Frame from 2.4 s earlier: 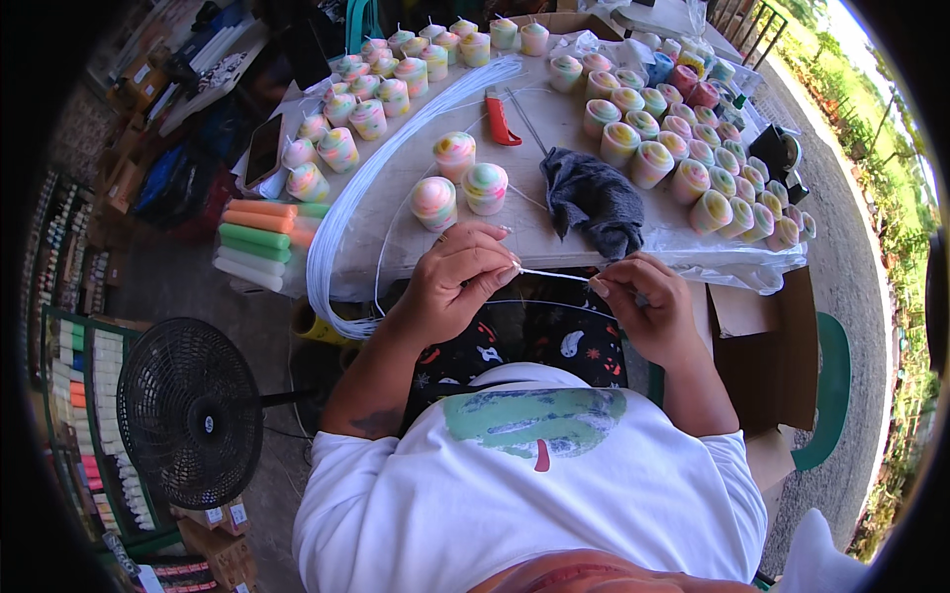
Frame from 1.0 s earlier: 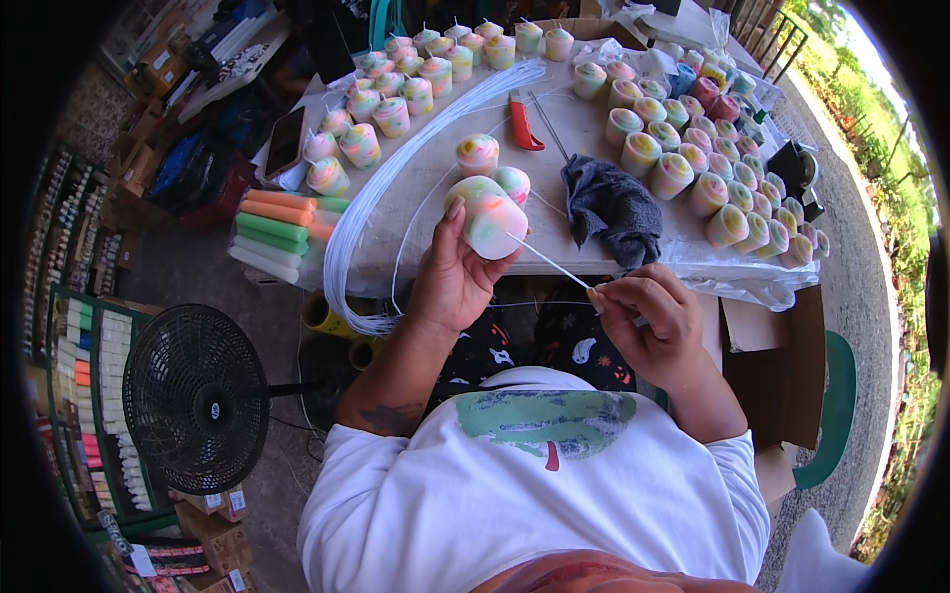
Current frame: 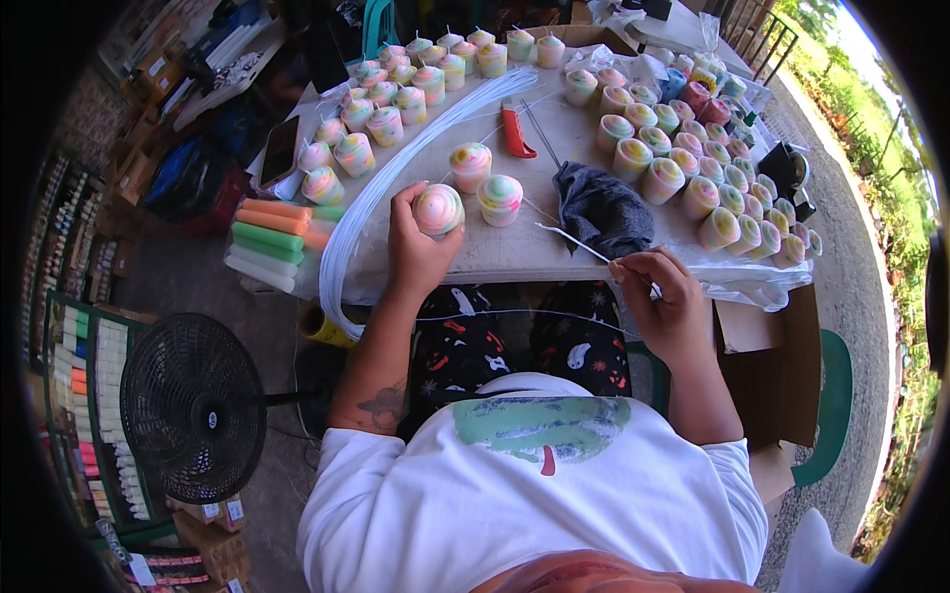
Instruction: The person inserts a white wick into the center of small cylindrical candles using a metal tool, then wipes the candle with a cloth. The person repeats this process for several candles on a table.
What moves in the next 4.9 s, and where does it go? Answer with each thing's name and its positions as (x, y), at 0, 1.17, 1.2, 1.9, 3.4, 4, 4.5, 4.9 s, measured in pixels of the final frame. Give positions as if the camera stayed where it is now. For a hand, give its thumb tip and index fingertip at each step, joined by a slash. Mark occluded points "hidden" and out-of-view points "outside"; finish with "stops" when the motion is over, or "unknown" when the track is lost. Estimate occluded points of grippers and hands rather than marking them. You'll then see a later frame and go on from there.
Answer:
pastel swirl candle: (438, 211) (409, 193) (401, 194) (423, 204) (383, 218) (438, 244) (399, 221) (468, 292)
long white wick strand: (576, 242) (524, 325) stops
thin metal rod: (545, 139) (585, 140) (586, 140) (501, 238) (477, 245) (507, 255) (497, 245) (443, 225)
left hand: (459, 221)/(426, 183) (390, 177)/(397, 166) (364, 170)/(389, 166) (405, 183)/(405, 166) (327, 196)/(383, 181) (400, 230)/(401, 182) (374, 203)/(360, 175) (381, 234)/(505, 214)
right hand: (617, 272)/(623, 266) (599, 149)/(588, 134) (600, 189)/(585, 170) (590, 280)/(568, 263) (622, 296)/(587, 271) (594, 320)/(565, 272) (573, 295)/(562, 284) (540, 274)/(521, 253)

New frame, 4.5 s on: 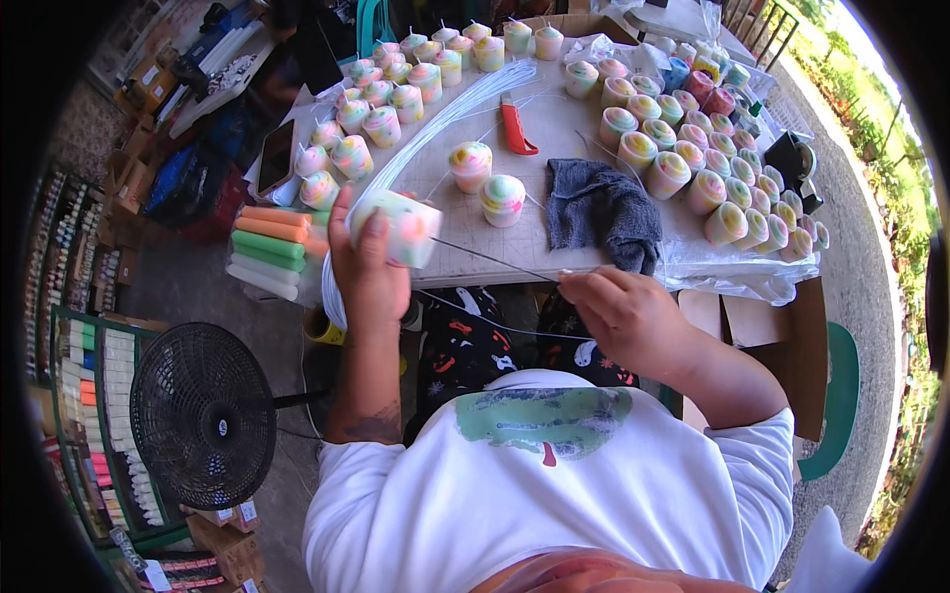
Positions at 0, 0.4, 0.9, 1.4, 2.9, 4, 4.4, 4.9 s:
pastel swirl candle: (398, 230) (465, 311) (464, 252) (519, 203) (443, 232) (438, 220) stops
long white wick strand: (520, 331) (520, 331) (520, 331) (520, 331) (520, 331) (561, 291) (565, 286) (588, 268)
thin metal rod: (497, 261) (431, 235) (498, 253) stops
dark gray cloth: (604, 212) (604, 212) (604, 212) (611, 179) (697, 126) (683, 127) stops
left hand: (371, 213)/(355, 182) (378, 250)/(506, 222) (412, 232)/(462, 205) (469, 184)/(501, 161) (457, 230)/(442, 199) (513, 301)/(514, 288) (514, 294)/(509, 282) (429, 248)/(416, 224)
right hand: (579, 300)/(567, 289) (544, 274)/(525, 253) (486, 264)/(470, 235) (622, 151)/(621, 144) (616, 147)/(613, 130) (608, 301)/(608, 291) (615, 291)/(616, 290) (645, 284)/(644, 287)

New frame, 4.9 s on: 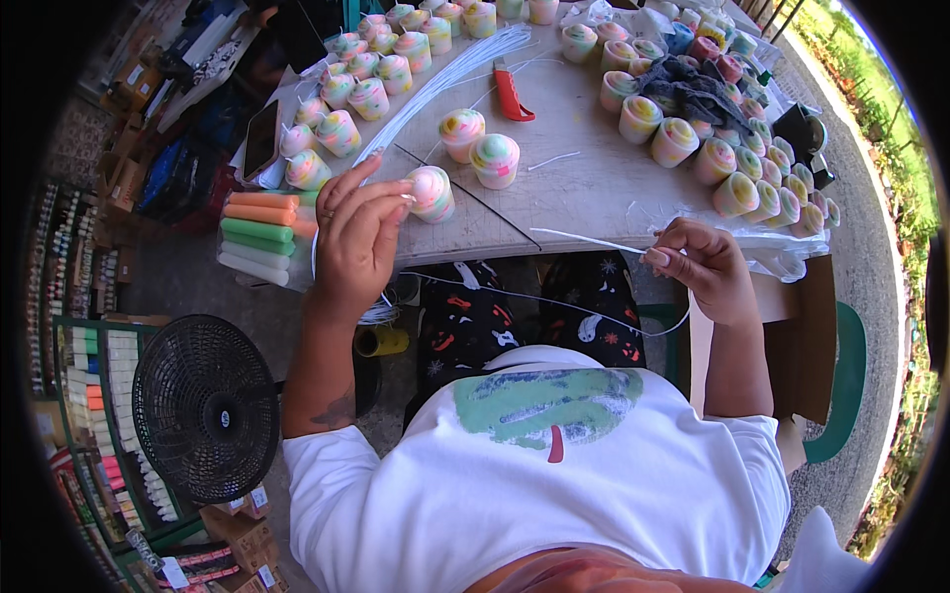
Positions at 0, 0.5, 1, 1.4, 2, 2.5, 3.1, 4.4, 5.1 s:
pastel swirl candle: (430, 194) (431, 190) (434, 205) (438, 206) (442, 203) (449, 204) (479, 215) (557, 197) (727, 212)
long white wick strand: (591, 240) (566, 245) (530, 254) (535, 253) (537, 252) (538, 251) (549, 252) (465, 178) (418, 250)
left hand: (418, 223)/(404, 199) (426, 186)/(408, 160) (367, 188)/(426, 174) (374, 188)/(429, 173) (381, 184)/(426, 167) (388, 184)/(430, 168) (431, 198)/(465, 173) (499, 170)/(516, 129) (123, 407)/(122, 394)
right hand: (653, 257)/(652, 260) (625, 283)/(629, 278) (596, 301)/(600, 292) (596, 300)/(598, 290) (598, 305)/(595, 296) (594, 300)/(593, 288) (582, 285)/(579, 274) (544, 239)/(575, 146) (729, 234)/(739, 185)

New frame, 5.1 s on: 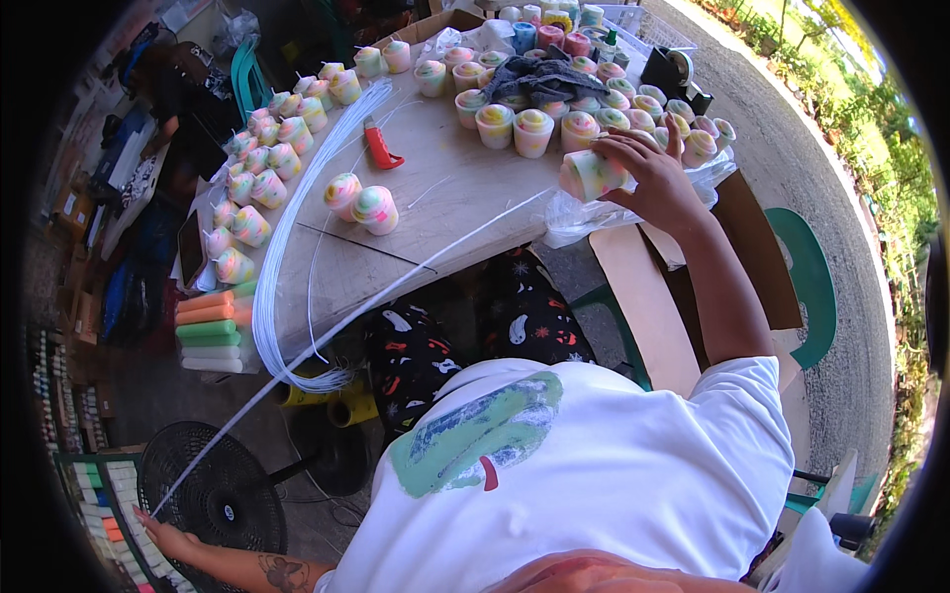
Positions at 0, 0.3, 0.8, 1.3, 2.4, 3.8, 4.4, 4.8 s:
pastel swirl candle: (592, 173) (513, 228) (459, 294) (447, 319) (427, 307) (421, 289) stops
long white wick strand: (356, 313) (384, 366) (422, 314) (415, 331) hidden hidden (353, 347) (350, 343)
left hand: (134, 514)/(130, 505) (159, 479)/(126, 504) (423, 324)/(421, 316) (430, 346)/(432, 338) (462, 324)/(417, 271) (434, 305)/(390, 260) stops
right hand: (608, 192)/(596, 144) (535, 247)/(513, 199) (488, 316)/(457, 258) (469, 348)/(442, 289) (453, 319)/(439, 294) (458, 287)/(453, 268) (450, 280)/(442, 270) (466, 261)/(449, 261)

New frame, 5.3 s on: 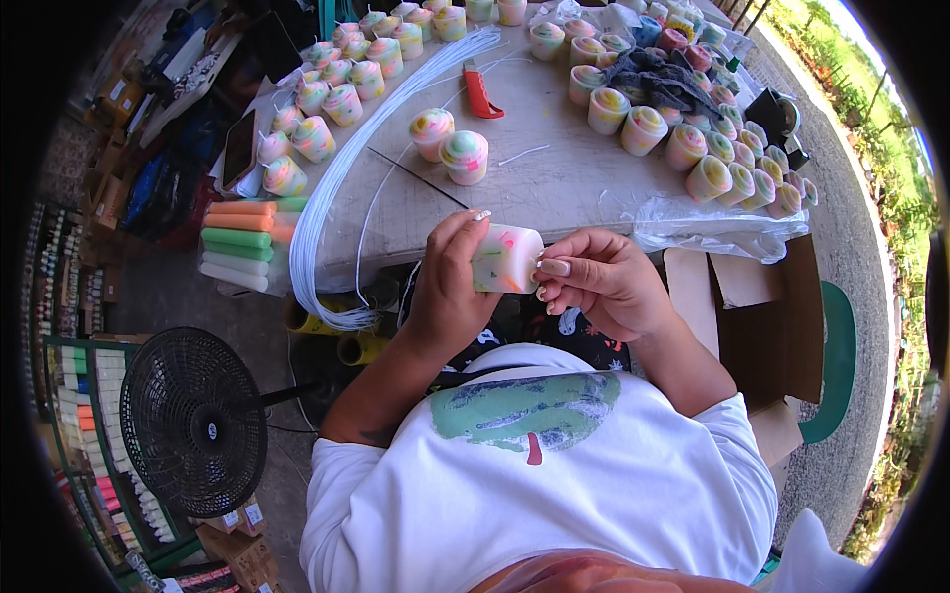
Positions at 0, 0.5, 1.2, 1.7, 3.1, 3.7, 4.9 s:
long white wick strand: (407, 289) (403, 291) (400, 297) (400, 295) (390, 278) hidden hidden
left hand: (505, 266)/(484, 219) (505, 275)/(485, 227) (510, 283)/(488, 223) (506, 281)/(486, 224) (491, 255)/(484, 210) (505, 273)/(487, 210) (515, 284)/(500, 225)
right hand: (563, 261)/(546, 256) (554, 269)/(549, 266) (557, 281)/(547, 262) (563, 287)/(546, 265) (540, 263)/(535, 255) (538, 247)/(535, 229) (535, 234)/(526, 220)

